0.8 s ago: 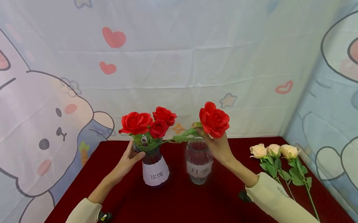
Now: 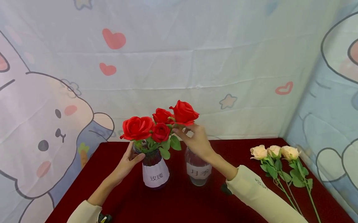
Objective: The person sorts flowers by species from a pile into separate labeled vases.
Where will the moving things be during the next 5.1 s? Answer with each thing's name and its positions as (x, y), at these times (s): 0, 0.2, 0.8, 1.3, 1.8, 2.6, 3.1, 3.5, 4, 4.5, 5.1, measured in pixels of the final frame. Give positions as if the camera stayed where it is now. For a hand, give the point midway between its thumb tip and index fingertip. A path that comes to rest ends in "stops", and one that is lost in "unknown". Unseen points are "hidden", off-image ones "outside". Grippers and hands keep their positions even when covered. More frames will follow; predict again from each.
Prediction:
red rose: (184, 113) (180, 116) (169, 126) (166, 133) stops
left hand: (143, 141) (143, 141) (142, 141) (142, 142) (142, 142) (143, 141) (142, 143) (140, 154) (155, 170) (178, 164) (190, 145)
right hand: (172, 129) (168, 131) (159, 137) (158, 143) (167, 151) (207, 143) (235, 145) (248, 145) (258, 148) (267, 149) (266, 165)

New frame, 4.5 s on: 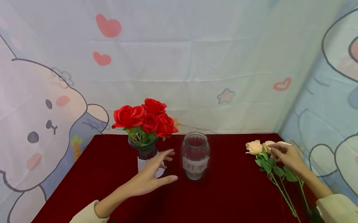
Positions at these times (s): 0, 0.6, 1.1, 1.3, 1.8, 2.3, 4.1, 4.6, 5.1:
peach rose: (254, 147) (254, 147) (254, 147) (254, 147) (254, 150) (249, 150) (293, 117) (293, 117) (273, 113)
left hand: (174, 159) (187, 140) (190, 140) (190, 140) (192, 140) (192, 140) (192, 137) stops
right hand: (263, 145) (261, 160) (261, 162) (260, 160) (258, 164) (258, 166) (265, 133) (257, 126) (241, 128)

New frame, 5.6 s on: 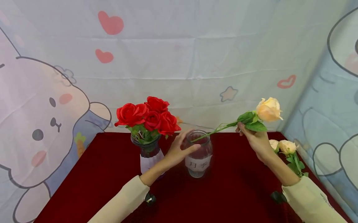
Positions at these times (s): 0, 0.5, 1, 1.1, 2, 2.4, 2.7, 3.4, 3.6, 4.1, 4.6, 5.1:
peach rose: (268, 110) (248, 112) (226, 119) (219, 120) (188, 122) (193, 108) (189, 114) (187, 121) stops
right hand: (233, 123) (222, 128) (210, 130) (207, 131) (196, 134) (197, 125) (196, 127) (218, 129) (239, 131) (274, 148) (271, 159) (266, 158)

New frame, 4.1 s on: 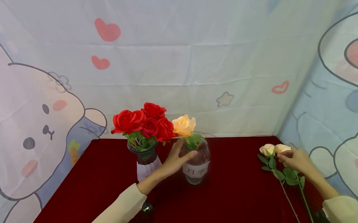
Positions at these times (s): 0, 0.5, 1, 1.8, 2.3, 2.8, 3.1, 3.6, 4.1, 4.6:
peach rose: (267, 150) (267, 150) (264, 149) (285, 107) (302, 98) (305, 97) (297, 99) (284, 100) (261, 100) (235, 111)
right hand: (271, 152) (267, 163) (263, 162) (260, 125) (269, 112) (269, 108) (261, 109) (250, 114) (230, 118) (213, 128)

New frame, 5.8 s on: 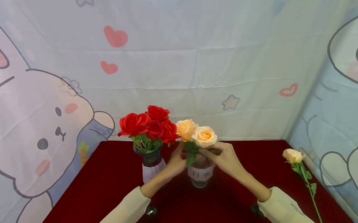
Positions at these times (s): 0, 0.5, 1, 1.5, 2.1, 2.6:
right hand: (198, 149) (214, 152) (259, 156) (288, 163) (291, 173) (285, 172)

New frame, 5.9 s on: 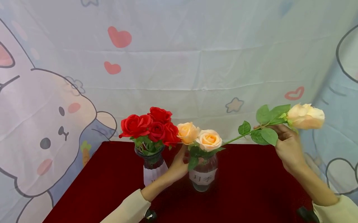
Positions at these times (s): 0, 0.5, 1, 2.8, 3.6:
peach rose: (305, 116) (299, 103) (268, 110) hidden (226, 132)
right hand: (255, 127) (248, 122) (232, 130) unknown

